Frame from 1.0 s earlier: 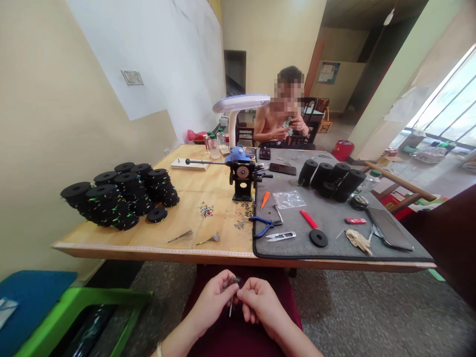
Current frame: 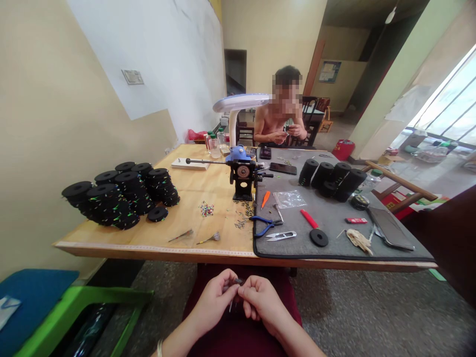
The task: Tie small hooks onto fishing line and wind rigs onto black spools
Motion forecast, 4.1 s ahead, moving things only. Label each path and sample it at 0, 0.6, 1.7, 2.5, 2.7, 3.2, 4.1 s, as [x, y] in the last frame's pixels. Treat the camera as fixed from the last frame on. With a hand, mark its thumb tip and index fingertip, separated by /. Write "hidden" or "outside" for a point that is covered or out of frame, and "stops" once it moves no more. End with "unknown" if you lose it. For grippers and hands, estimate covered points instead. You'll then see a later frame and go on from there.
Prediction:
left hand: [243, 285]/[237, 288] [243, 287]/[239, 292] [246, 285]/[240, 291] [243, 279]/[239, 287] [245, 286]/[241, 289] [239, 296]/[239, 292] [241, 290]/[240, 293]
right hand: [237, 285]/[243, 295] [239, 285]/[244, 286] [247, 275]/[250, 281] [250, 274]/[254, 282] [250, 274]/[254, 281] [249, 276]/[253, 284] [248, 276]/[252, 284]

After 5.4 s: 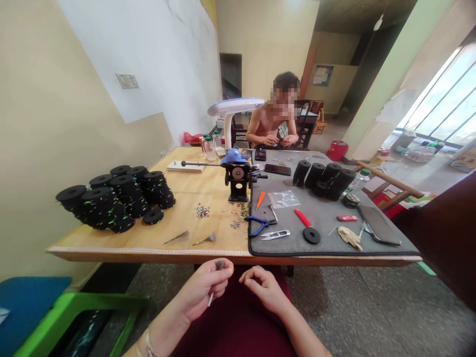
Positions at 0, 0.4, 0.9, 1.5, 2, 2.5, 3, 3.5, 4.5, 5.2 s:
stopper bundle with white stem: [217, 274] [218, 273] [221, 268] [212, 267] [234, 283] [230, 287] [238, 237] [234, 239] stops
stopper bundle with yellow stem: [207, 238] [207, 238] [207, 238] [207, 238] [207, 238] [207, 238] [207, 238] [211, 235] [233, 288] [226, 285]
fishing line with beads: hidden hidden hidden [244, 296] [248, 290] [246, 299] hidden hidden hidden [237, 286]
left hand: [235, 270]/[229, 274] [236, 270]/[229, 273] [239, 267]/[234, 274] [230, 262]/[228, 264] [251, 283]/[247, 294] [247, 286]/[246, 292] [230, 236]/[237, 232] [206, 238]/[213, 231] [241, 289]/[239, 294] [239, 282]/[233, 290]
right hand: [245, 280]/[244, 286] [246, 282]/[244, 288] [244, 277]/[238, 277] [245, 270]/[248, 275] [247, 266]/[249, 271] [246, 264]/[250, 273] [249, 267]/[253, 275] [247, 269]/[252, 278] [238, 276]/[241, 285] [237, 279]/[242, 287]

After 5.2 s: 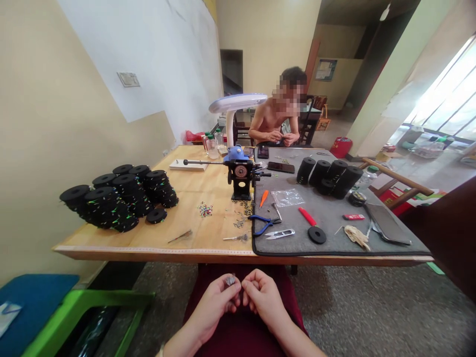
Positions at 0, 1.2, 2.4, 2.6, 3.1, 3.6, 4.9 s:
stopper bundle with yellow stem: [231, 285] [227, 281] [233, 285] [234, 285] [232, 283] [231, 288] [222, 274]
left hand: [244, 283]/[238, 290] [234, 281]/[234, 284] [239, 286]/[241, 289] [239, 286]/[241, 290] [241, 283]/[240, 291] [244, 289]/[242, 299] [242, 277]/[236, 283]
right hand: [241, 279]/[246, 287] [241, 287]/[244, 294] [240, 282]/[244, 290] [241, 279]/[245, 287] [246, 272]/[248, 284] [245, 274]/[249, 286] [251, 286]/[246, 289]

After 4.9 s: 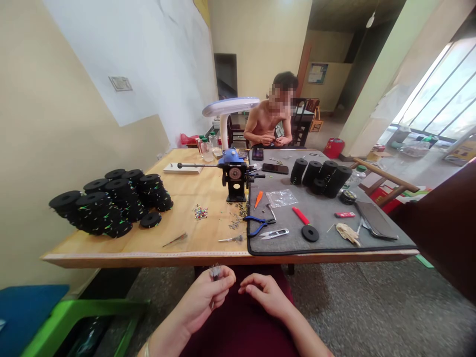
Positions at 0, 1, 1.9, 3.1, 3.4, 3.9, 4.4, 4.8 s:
stopper bundle with yellow stem: [216, 274] [214, 226] stops
silver thread snips: [274, 234] [274, 234] [270, 235] [247, 275] [251, 271] [267, 237] [275, 235] [275, 235]
fishing line with beads: hidden hidden [246, 292] [240, 291] [241, 301] [243, 308] [220, 271] [204, 266]
left hand: [236, 276]/[230, 282] [223, 246]/[224, 245] [248, 275]/[243, 285] [244, 281]/[239, 293] [244, 281]/[240, 292] [246, 280]/[241, 292] [217, 265]/[221, 272] [198, 270]/[204, 269]
right hand: [246, 285]/[241, 288] [249, 272]/[252, 280] [280, 245]/[272, 242] [253, 276]/[253, 289] [257, 271]/[257, 281] [270, 239]/[268, 234] [220, 273]/[222, 277] [213, 258]/[214, 264]

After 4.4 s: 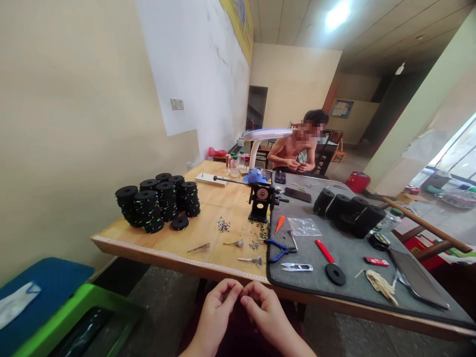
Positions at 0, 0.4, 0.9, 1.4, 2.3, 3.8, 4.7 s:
fishing line with beads: [242, 294] [224, 283] hidden hidden hidden hidden [264, 300]
left hand: [241, 286]/[242, 294] [219, 286]/[222, 286] [210, 293]/[218, 285] [210, 287]/[215, 271] [211, 284]/[214, 267] [213, 281]/[213, 267] [263, 295]/[258, 308]
right hand: [241, 296]/[242, 301] [233, 277]/[232, 284] [222, 267]/[220, 272] [220, 265]/[219, 270] [235, 269]/[231, 273] [251, 276]/[248, 278] [272, 295]/[264, 303]

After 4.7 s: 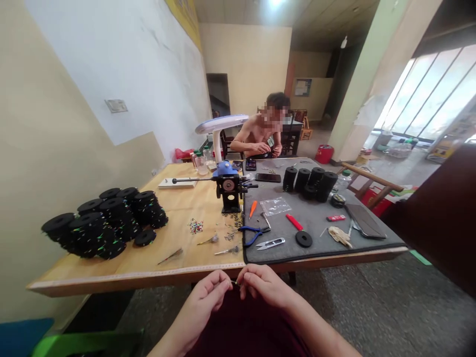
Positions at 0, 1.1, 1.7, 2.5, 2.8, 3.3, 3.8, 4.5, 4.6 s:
fishing line with beads: [235, 283] [245, 282] [240, 283] [242, 280] [244, 280] [245, 281] [241, 280] stops
right hand: [244, 275]/[238, 285] [263, 280]/[256, 285] [246, 288]/[242, 288] [253, 285]/[254, 294] [257, 284]/[259, 294] [255, 288]/[252, 290] [247, 286]/[242, 288] [246, 284]/[245, 292] [246, 283]/[245, 292]

